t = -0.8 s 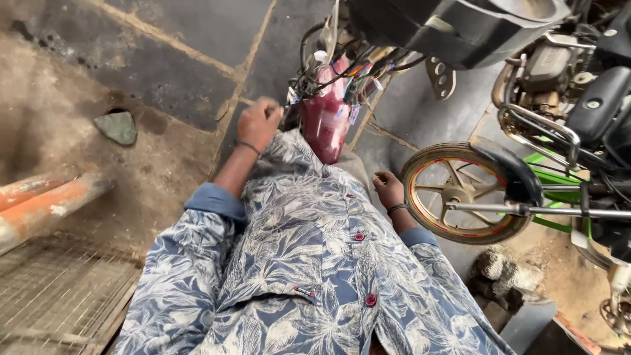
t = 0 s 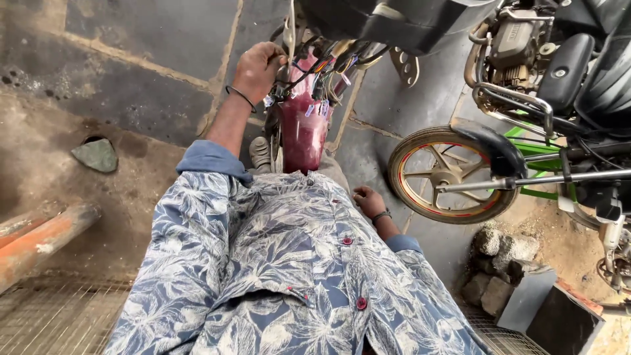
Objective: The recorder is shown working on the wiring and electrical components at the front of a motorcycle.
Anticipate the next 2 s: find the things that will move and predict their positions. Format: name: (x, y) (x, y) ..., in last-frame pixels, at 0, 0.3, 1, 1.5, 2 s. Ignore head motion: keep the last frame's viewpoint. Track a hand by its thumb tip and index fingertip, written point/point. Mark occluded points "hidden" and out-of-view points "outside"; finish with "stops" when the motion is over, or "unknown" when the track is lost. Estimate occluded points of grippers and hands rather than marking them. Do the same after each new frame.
left hand: (280, 59)/(281, 55) (283, 47)/(280, 46) (286, 88)/(284, 104) (256, 176)/(253, 182) (217, 209)/(220, 210)
right hand: (353, 195)/(354, 190) (352, 195)/(353, 190) (346, 195)/(348, 190) (338, 193)/(342, 192) (337, 193)/(342, 190)

